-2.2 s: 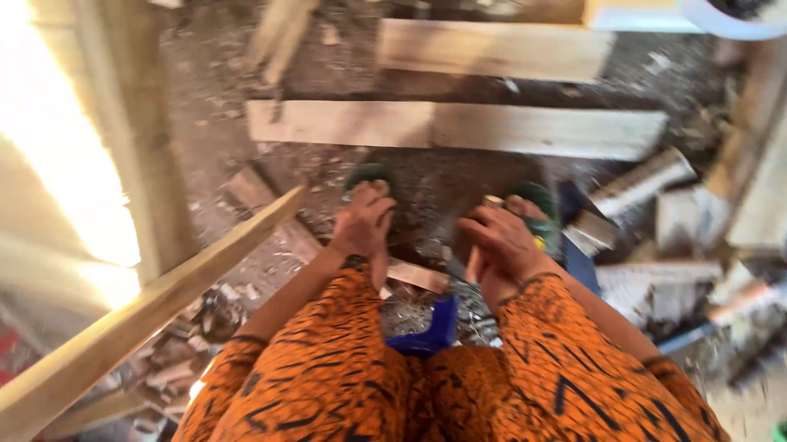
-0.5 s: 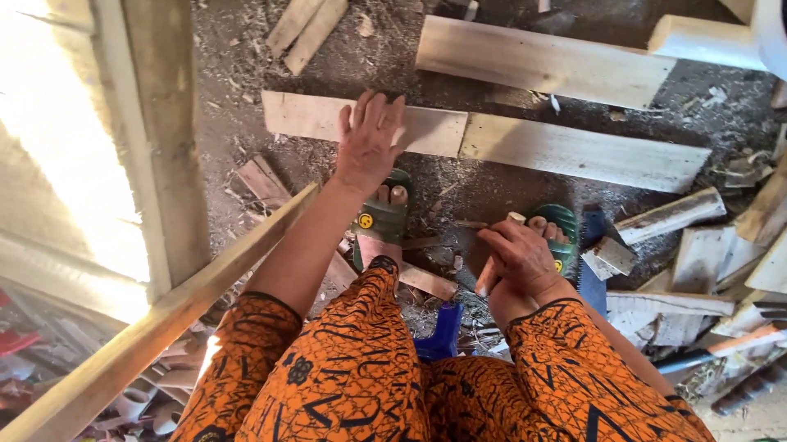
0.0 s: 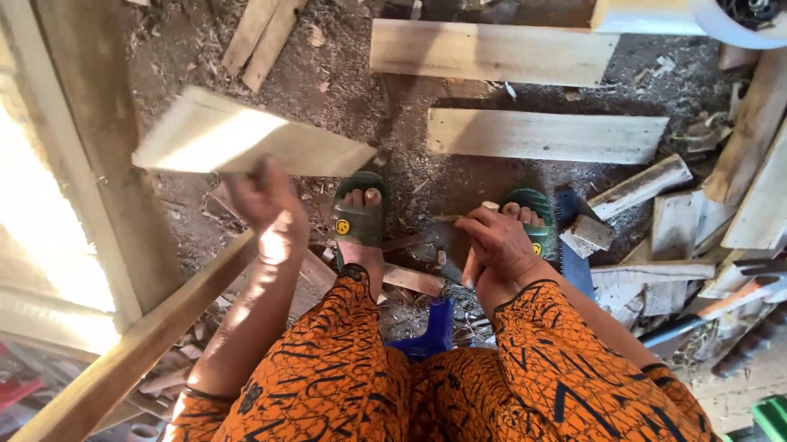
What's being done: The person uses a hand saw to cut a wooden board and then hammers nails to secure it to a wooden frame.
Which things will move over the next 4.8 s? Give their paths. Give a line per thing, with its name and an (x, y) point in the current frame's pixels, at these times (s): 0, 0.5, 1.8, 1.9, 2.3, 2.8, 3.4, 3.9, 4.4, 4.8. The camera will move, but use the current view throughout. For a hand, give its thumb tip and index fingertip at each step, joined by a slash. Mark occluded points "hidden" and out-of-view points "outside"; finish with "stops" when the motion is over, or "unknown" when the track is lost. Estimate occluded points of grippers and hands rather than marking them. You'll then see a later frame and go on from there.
pale wooden plank with slanted end: (252, 139) (254, 139) (328, 125) (329, 124) (334, 139) (324, 132) (340, 124) (358, 112) stops
pale wooden plank with nail holes: (545, 135) (545, 135) (545, 127) (545, 125) (555, 130) (550, 129) (583, 118) stops
small brown wood block: (590, 232) (590, 232) (590, 232) (590, 232) (590, 232) (590, 232) (590, 232) (590, 232) (657, 194) (470, 139)
left hand: (271, 158)/(252, 143) (252, 139)/(234, 145) (411, 125)/(410, 101) (415, 123)/(411, 102) (423, 131)/(418, 117) (428, 157)/(428, 102) (414, 153)/(410, 117) (430, 221)/(427, 218) (471, 212)/(471, 197) (459, 167)/(457, 162)
right hand: (470, 232)/(458, 224) (472, 230)/(457, 221) (491, 146)/(477, 116) (491, 145)/(477, 117) (486, 141)/(494, 114) (486, 150)/(473, 122) (607, 167)/(595, 145) (704, 202)/(716, 187) (661, 223)/(667, 194) (485, 168)/(478, 143)

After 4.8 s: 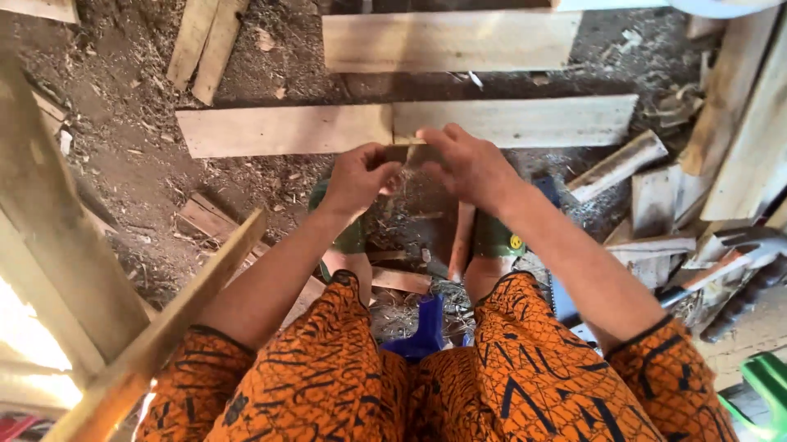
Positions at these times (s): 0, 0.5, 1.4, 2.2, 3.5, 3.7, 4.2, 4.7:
pale wooden plank with slanted end: (288, 130) (288, 130) (279, 142) (292, 129) (284, 151) (290, 151) (293, 151) (298, 150)
pale wooden plank with nail holes: (513, 123) (513, 123) (500, 136) (527, 140) (507, 140) (510, 141) stops
small brown wood block: (412, 140) (402, 195) (423, 199) stops
left hand: (404, 168)/(402, 163) (389, 186)/(393, 182) (385, 165)/(374, 104) (366, 177)/(365, 150) (379, 150)/(380, 124) (381, 155)/(384, 124) (398, 167)/(392, 121) (402, 172)/(389, 115)
right hand: (430, 168)/(421, 144) (439, 155)/(430, 128) (518, 145)/(516, 109) (514, 159)/(517, 144) (497, 152)/(475, 130) (500, 152)/(472, 128) (499, 149)/(472, 126) (495, 160)/(476, 126)

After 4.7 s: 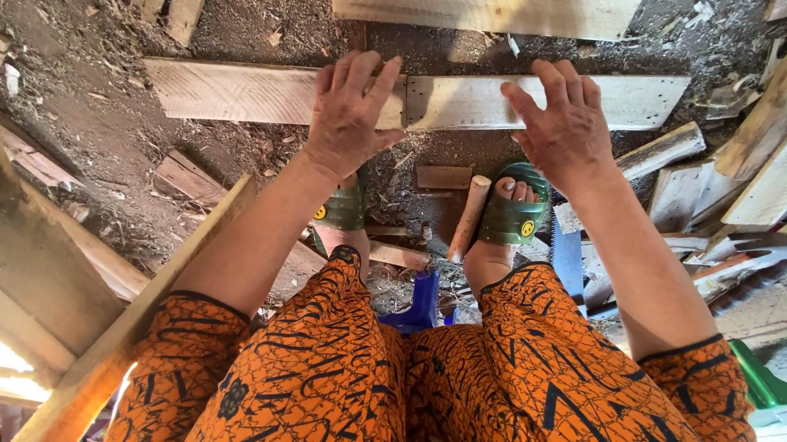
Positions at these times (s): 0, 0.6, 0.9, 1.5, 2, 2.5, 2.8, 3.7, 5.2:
left hand: (406, 133)/(399, 59) (394, 133)/(398, 70) (393, 127)/(397, 69) (390, 118)/(393, 70) (390, 118)/(401, 66) (374, 162)/(371, 140) (396, 118)/(397, 63) (392, 128)/(400, 63) (391, 126)/(401, 67)
right hand: (518, 128)/(503, 84) (448, 180)/(442, 154) (445, 175)/(443, 159) (465, 118)/(456, 85) (469, 112)/(456, 84) (477, 108)/(459, 80) (469, 117)/(455, 77) (466, 117)/(450, 78) (480, 115)/(435, 96)

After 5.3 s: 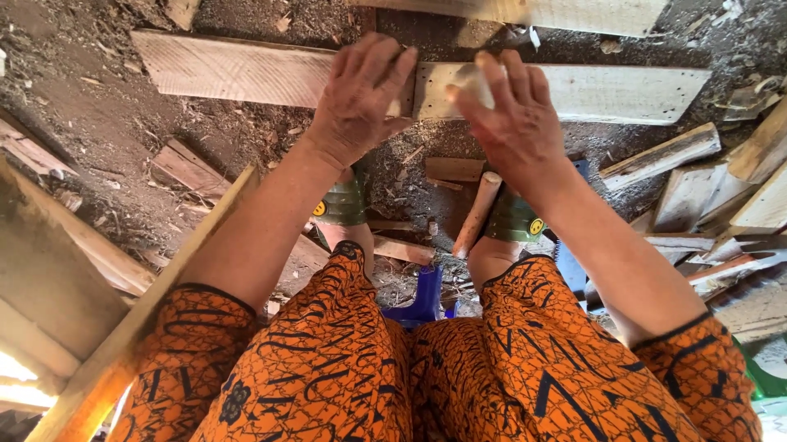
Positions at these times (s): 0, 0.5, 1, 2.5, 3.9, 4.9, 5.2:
pale wooden plank with slanted end: (275, 74) (269, 63) (274, 67) (296, 70) outside stops
pale wooden plank with nail holes: (559, 93) (560, 79) (551, 84) (566, 94) (608, 34) stops
small brown wood block: (454, 169) (454, 169) (454, 169) (454, 169) (441, 63) (436, 71) (457, 24)
left hand: (406, 114)/(412, 47) (413, 116)/(422, 31) (424, 118)/(416, 47) (394, 90)/(397, 51) (420, 68)/(421, 48) (408, 77)/(409, 43) (408, 65)/(416, 30)
right hand: (485, 111)/(453, 86) (462, 174)/(463, 151) (569, 114)/(589, 46) (516, 114)/(501, 77) (466, 74)/(469, 46) (465, 84)/(466, 43) (591, 92)/(600, 51)

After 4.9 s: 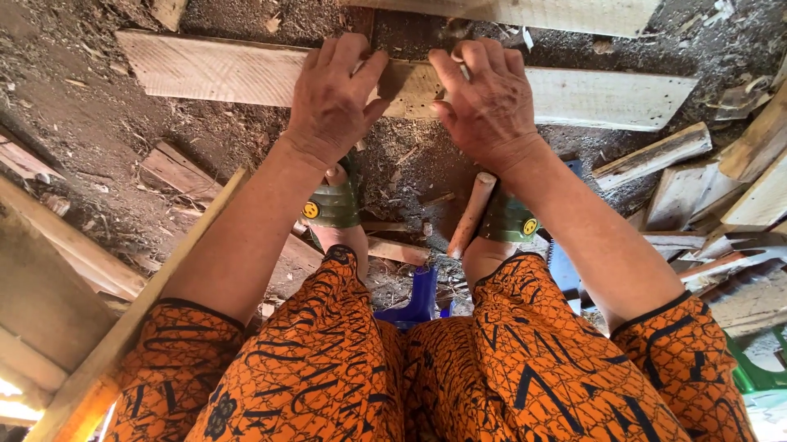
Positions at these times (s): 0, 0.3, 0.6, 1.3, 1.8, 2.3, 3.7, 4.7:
small brown wood block: (408, 81) (420, 25) stops
white bowl of nails: hidden hidden hidden outside outside outside (775, 108) (635, 194)
left hand: (384, 85)/(383, 52) (382, 75)/(387, 40) (378, 101)/(390, 66) (338, 177)/(343, 159) (345, 172)/(351, 157) (346, 170)/(353, 157) (340, 169)/(349, 155) (341, 160)/(348, 153)
right hand: (441, 92)/(439, 52) (566, 100)/(573, 60) (692, 112)/(722, 80) outside outside outside outside (615, 209)/(616, 182)

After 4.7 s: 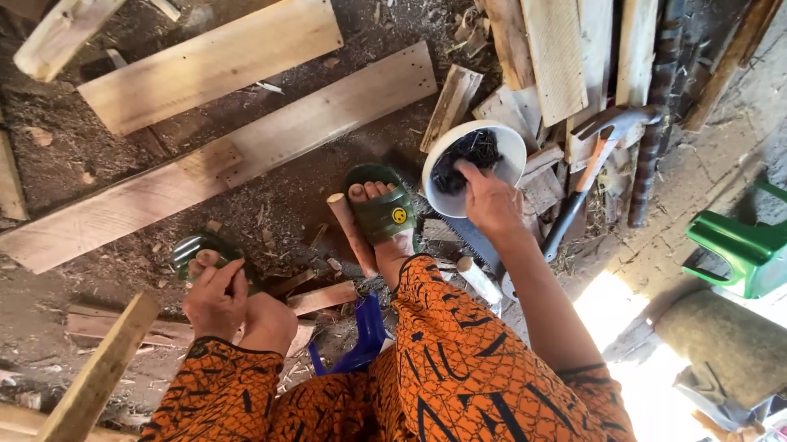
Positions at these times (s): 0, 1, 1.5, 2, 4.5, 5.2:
white bowl of nails: (473, 168) (454, 171) stops
claw hammer with orange and black handle: (590, 169) (590, 169) (590, 169) (590, 169) (453, 180) (270, 234)
left hand: (239, 269)/(242, 261) (236, 275)/(241, 270) (237, 275)/(241, 269) (239, 276)/(243, 270) (145, 164)/(144, 152) (168, 148)/(174, 145)
right hand: (472, 186)/(460, 166) (464, 159)/(463, 154) (463, 160)/(465, 152) (451, 170)/(450, 162) (450, 185)/(460, 202) (324, 245)/(295, 234)

